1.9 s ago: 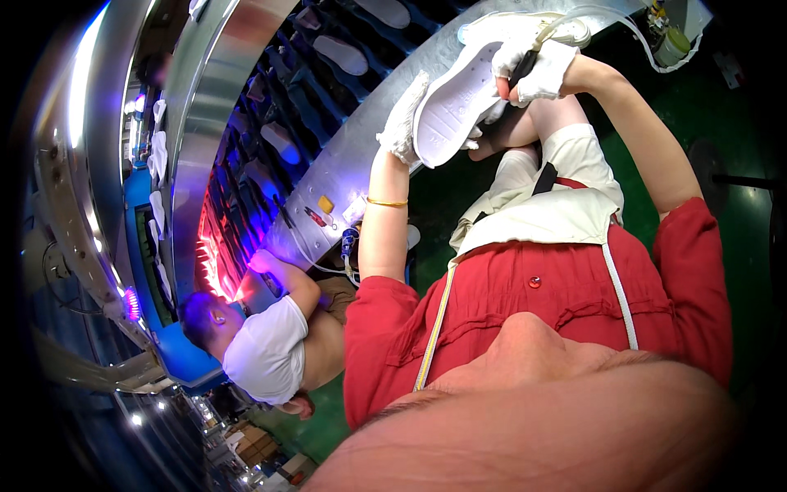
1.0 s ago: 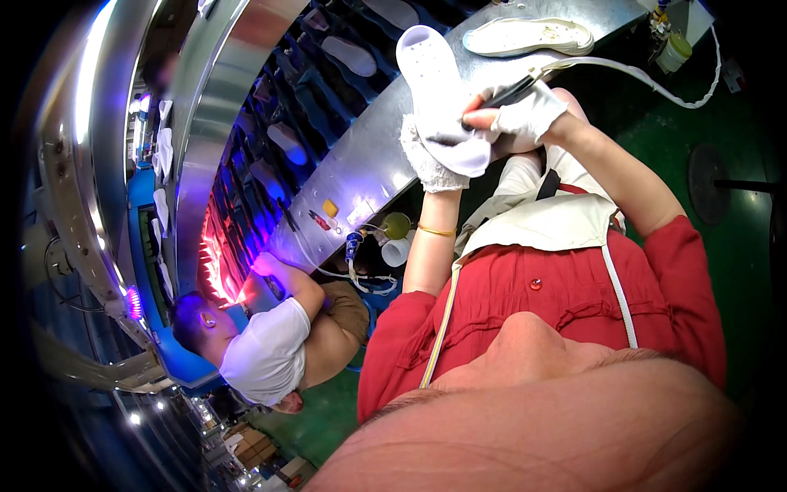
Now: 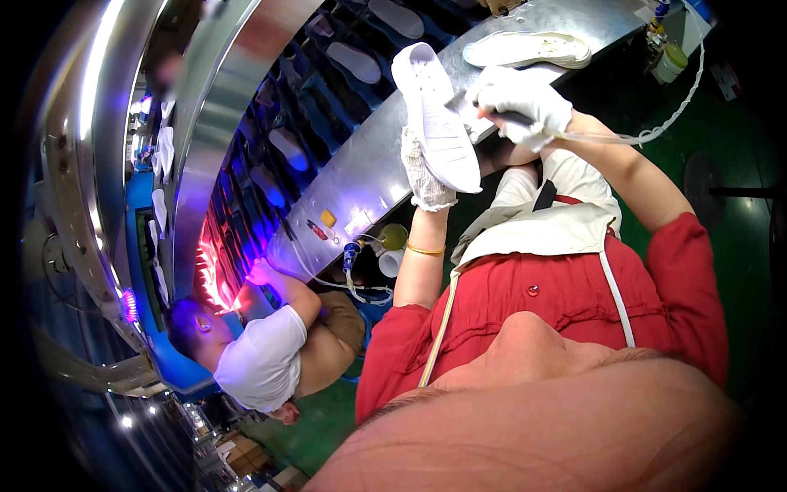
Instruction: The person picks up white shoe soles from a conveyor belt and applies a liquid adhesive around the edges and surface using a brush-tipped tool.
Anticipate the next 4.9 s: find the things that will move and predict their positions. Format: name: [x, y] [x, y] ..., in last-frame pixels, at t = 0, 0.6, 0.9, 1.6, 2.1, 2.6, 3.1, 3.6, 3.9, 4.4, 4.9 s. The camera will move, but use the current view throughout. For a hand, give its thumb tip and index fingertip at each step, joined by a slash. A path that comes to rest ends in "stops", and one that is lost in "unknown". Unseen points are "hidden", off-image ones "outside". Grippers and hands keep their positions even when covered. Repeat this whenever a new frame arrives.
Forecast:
white shoe sole: [434, 118] [365, 77] outside hidden hidden hidden hidden hidden hidden hidden hidden
white shoe sole: [165, 150] [165, 150] [165, 150] [165, 150] [162, 164] [302, 184] [451, 181] [457, 162] [444, 166] [458, 164] [387, 128]
black glue brush with hose: [502, 118] [547, 86] [564, 78] [503, 88] [474, 118] [515, 112] [490, 115] [478, 129] [482, 162] [510, 172] [488, 152]
left hand: [402, 133]/[433, 107] [316, 96]/[364, 54] outside [170, 159]/[158, 176] [181, 153]/[171, 158] [218, 163]/[240, 166] [390, 146]/[441, 122] [389, 148]/[428, 115] [379, 150]/[420, 121] [417, 161]/[468, 142] [364, 151]/[407, 104]
right hand: [500, 110]/[488, 111] [540, 97]/[532, 92] [542, 86]/[541, 78] [498, 96]/[492, 88] [475, 125]/[464, 117] [505, 120]/[503, 108] [473, 124]/[477, 114] [460, 146]/[456, 127] [471, 177]/[465, 162] [496, 179]/[500, 171] [471, 165]/[469, 156]

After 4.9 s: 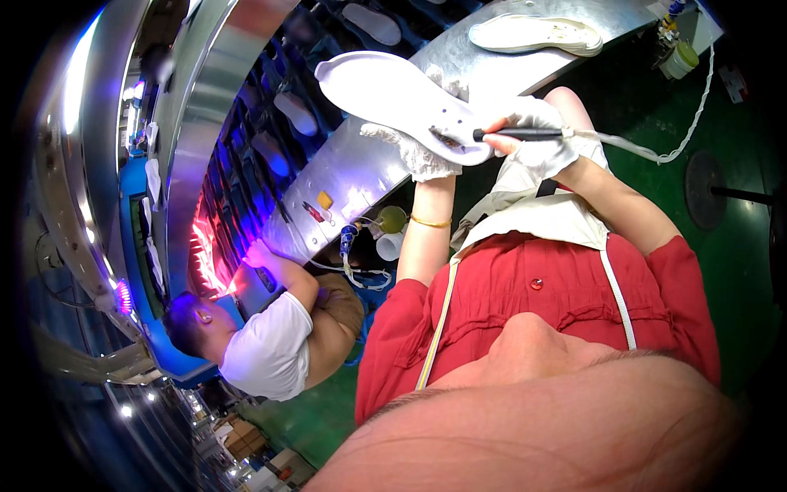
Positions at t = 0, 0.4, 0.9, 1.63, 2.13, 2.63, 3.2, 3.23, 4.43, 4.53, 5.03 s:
white shoe sole: [400, 103] [382, 100] [430, 83] [427, 91] [416, 119] [472, 130] [437, 110] [435, 109] [412, 83] [409, 81] [401, 77]
black glue brush with hose: [507, 134] [500, 132] [497, 121] [494, 101] [507, 91] [506, 102] [495, 142] [498, 138] [500, 125] [499, 124] [497, 141]
left hand: [372, 128]/[418, 79] [345, 145]/[396, 72] [381, 79]/[433, 61] [401, 63]/[433, 63] [375, 112]/[415, 88] [433, 109]/[455, 89] [393, 101]/[420, 76] [390, 101]/[417, 76] [373, 117]/[406, 74] [373, 111]/[406, 69] [363, 104]/[401, 71]
right hand: [488, 146]/[487, 137] [486, 142]/[484, 134] [489, 147]/[483, 138] [492, 129]/[484, 117] [485, 98]/[487, 91] [486, 110]/[483, 93] [482, 147]/[475, 134] [484, 148]/[477, 134] [478, 136]/[477, 132] [481, 138]/[480, 130] [482, 157]/[480, 149]

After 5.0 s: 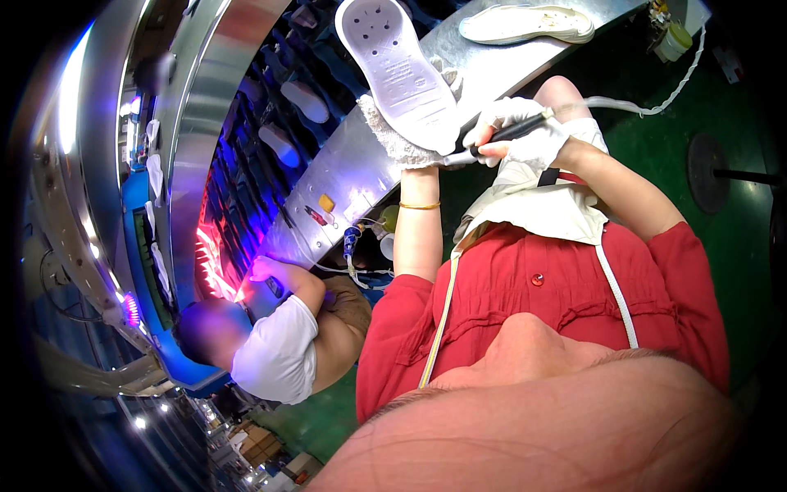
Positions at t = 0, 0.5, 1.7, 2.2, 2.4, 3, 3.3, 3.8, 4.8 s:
white shoe sole: [397, 74] [409, 70] [452, 100] [429, 66] [431, 78] [440, 87] [443, 91] [446, 92] [420, 78]
black glue brush with hose: [500, 137] [493, 138] [496, 81] [496, 83] [489, 107] [476, 48] [473, 52] [491, 36] [501, 91]
left hand: [360, 104]/[397, 68] [361, 91]/[403, 62] [442, 67]/[454, 65] [419, 76]/[427, 58] [448, 86]/[432, 67] [398, 104]/[436, 73] [403, 108]/[451, 76] [404, 109]/[451, 82] [384, 100]/[412, 69]
right hand: [485, 154]/[483, 145] [489, 156]/[483, 152] [496, 108]/[489, 101] [472, 103]/[474, 95] [469, 118]/[468, 118] [452, 62]/[455, 58] [464, 62]/[456, 48] [482, 46]/[477, 37] [505, 99]/[498, 100]

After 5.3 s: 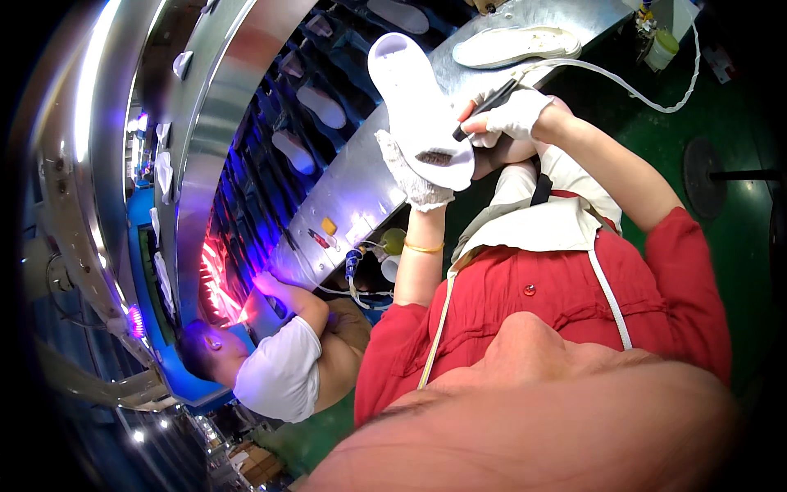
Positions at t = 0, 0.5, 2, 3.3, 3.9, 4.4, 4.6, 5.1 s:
white shoe sole: [419, 112] outside hidden hidden hidden hidden hidden hidden
white shoe sole: [164, 175] [164, 175] [159, 177] [474, 169] [458, 177] [439, 148] [407, 142] [378, 133]
black glue brush with hose: [481, 112] [555, 62] [508, 102] [482, 143] [499, 185] [503, 166] [497, 158] [486, 150]
left hand: [380, 137]/[408, 104] outside [162, 187]/[153, 191] [410, 158]/[448, 125] [393, 162]/[438, 130] [404, 164]/[456, 126] [384, 156]/[423, 115] [350, 168]/[397, 107]
right hand: [462, 130]/[460, 122] [547, 62]/[548, 53] [497, 115]/[495, 105] [462, 153]/[463, 137] [489, 193]/[487, 184] [490, 173]/[493, 167] [476, 173]/[478, 166] [472, 162]/[469, 154]

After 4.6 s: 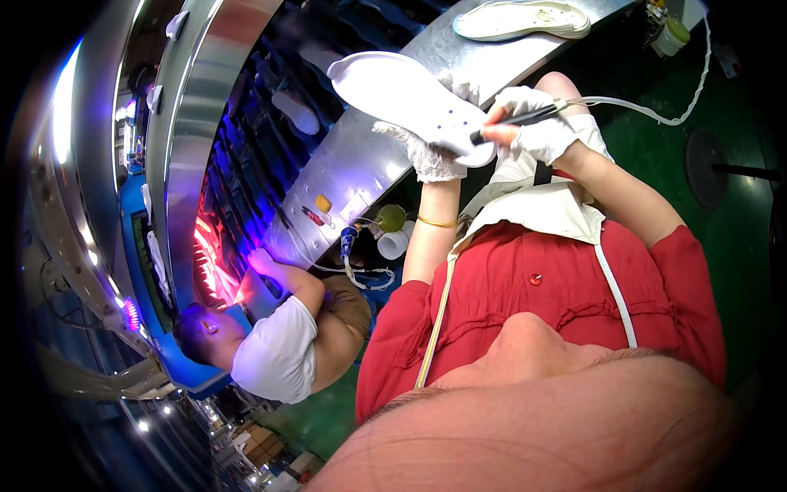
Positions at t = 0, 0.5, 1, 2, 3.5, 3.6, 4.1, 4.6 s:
white shoe sole: [409, 105] [380, 93] [425, 78] [400, 70] [430, 94] [426, 91] [426, 70] [403, 60]
black glue brush with hose: [509, 123] [497, 114] [490, 106] [501, 71] [505, 117] [503, 118] [508, 94] [493, 115]
left hand: [384, 120]/[428, 78] [348, 131]/[400, 67] [378, 81]/[429, 59] [352, 69]/[392, 55] [381, 88]/[405, 59] [371, 87]/[401, 55] [382, 98]/[416, 60] [367, 97]/[404, 55]
right hand: [486, 138]/[488, 131] [481, 125]/[478, 118] [489, 133]/[481, 125] [492, 95]/[489, 89] [486, 136]/[480, 124] [487, 131]/[482, 120] [488, 106]/[482, 96] [473, 123]/[469, 115]

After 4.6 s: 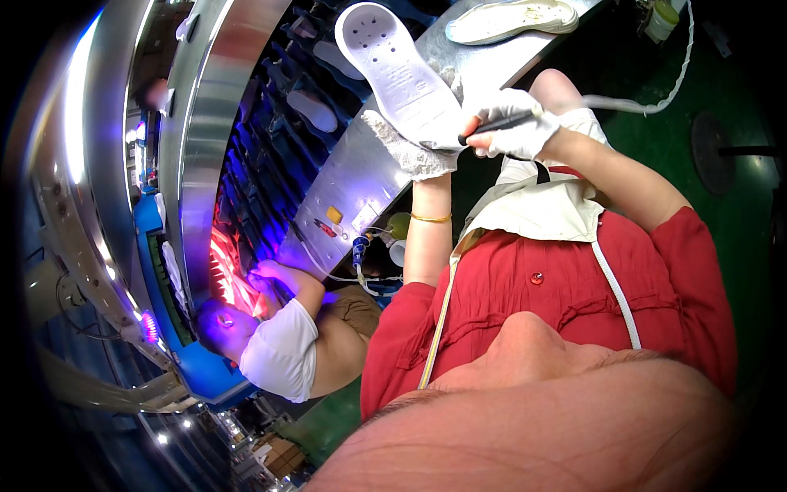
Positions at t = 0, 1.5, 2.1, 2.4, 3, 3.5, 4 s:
white shoe sole: [400, 79] [396, 68] [395, 63] [433, 64] [436, 101] [428, 69] [430, 79]
black glue brush with hose: [489, 128] [473, 112] [472, 117] [472, 99] [481, 82] [486, 77] [471, 106]
left hand: [368, 117]/[401, 73] [344, 102]/[387, 57] [347, 87]/[385, 53] [382, 67]/[420, 56] [425, 65]/[446, 66] [387, 80]/[430, 56] [401, 99]/[427, 74]
right hand: [471, 137]/[467, 130] [469, 126]/[462, 120] [464, 129]/[459, 125] [474, 125]/[463, 120] [483, 109]/[467, 101] [466, 97]/[465, 91] [453, 118]/[451, 106]

